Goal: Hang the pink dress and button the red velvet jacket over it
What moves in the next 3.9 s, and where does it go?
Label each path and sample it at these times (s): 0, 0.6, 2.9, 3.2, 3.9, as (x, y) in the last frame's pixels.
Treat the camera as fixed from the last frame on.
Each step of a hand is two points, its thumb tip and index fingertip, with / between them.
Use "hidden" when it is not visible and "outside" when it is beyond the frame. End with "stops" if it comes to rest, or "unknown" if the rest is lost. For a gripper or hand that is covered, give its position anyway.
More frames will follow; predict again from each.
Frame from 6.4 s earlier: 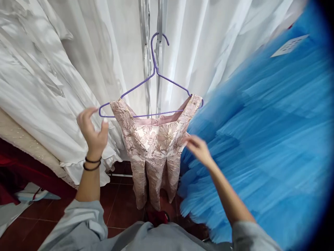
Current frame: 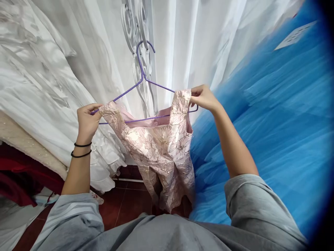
pink brocade dress: (159, 150) (155, 150) (147, 148) stops
red velvet jacket: hidden hidden (165, 178) (201, 170) (155, 168)
left hand: (109, 106)/(104, 106) (115, 105)/(114, 108) (143, 166)/(146, 163) (169, 176)/(171, 168) (146, 148)/(146, 147)
right hand: (182, 99)/(187, 101) (184, 106)/(182, 104) (179, 160)/(182, 166) unknown

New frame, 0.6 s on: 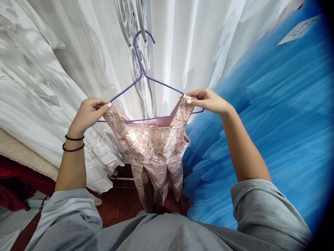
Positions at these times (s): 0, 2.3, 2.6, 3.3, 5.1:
pink brocade dress: (156, 152) (148, 160) stops
red velvet jacket: hidden (166, 181) (202, 171) (156, 171) hidden
left hand: (111, 103)/(109, 107) (142, 169)/(145, 165) (169, 177)/(171, 169) (145, 150)/(146, 149) (91, 101)/(93, 102)
right hand: (186, 104)/(182, 102) (180, 162)/(184, 168) unknown

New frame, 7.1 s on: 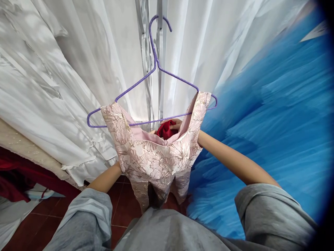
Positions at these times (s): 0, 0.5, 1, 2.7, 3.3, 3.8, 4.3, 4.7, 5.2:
red velvet jacket: (166, 130) (194, 160) (147, 116) (158, 121) hidden hidden (160, 127) (162, 124) (163, 128)
right hand: (166, 128)/(161, 128) (194, 145)/(191, 145) (197, 98)/(191, 96) (156, 115)/(149, 109) unknown

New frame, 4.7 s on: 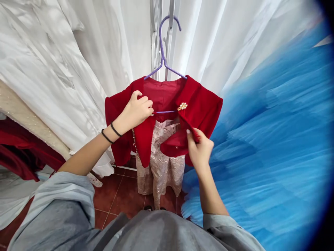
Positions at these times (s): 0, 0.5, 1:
left hand: (153, 106)/(151, 113) (160, 102)/(162, 98) (153, 119)/(151, 119)
right hand: (188, 133)/(186, 129) (144, 133)/(145, 121) unknown

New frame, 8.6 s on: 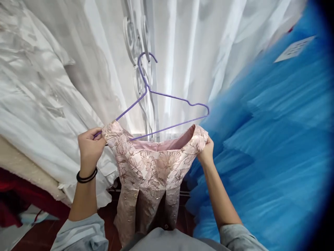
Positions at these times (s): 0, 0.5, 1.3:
pink brocade dress: (153, 174) (166, 160) (155, 167)
left hand: (111, 134)/(108, 136) (104, 125)/(102, 122) (109, 124)/(112, 121)

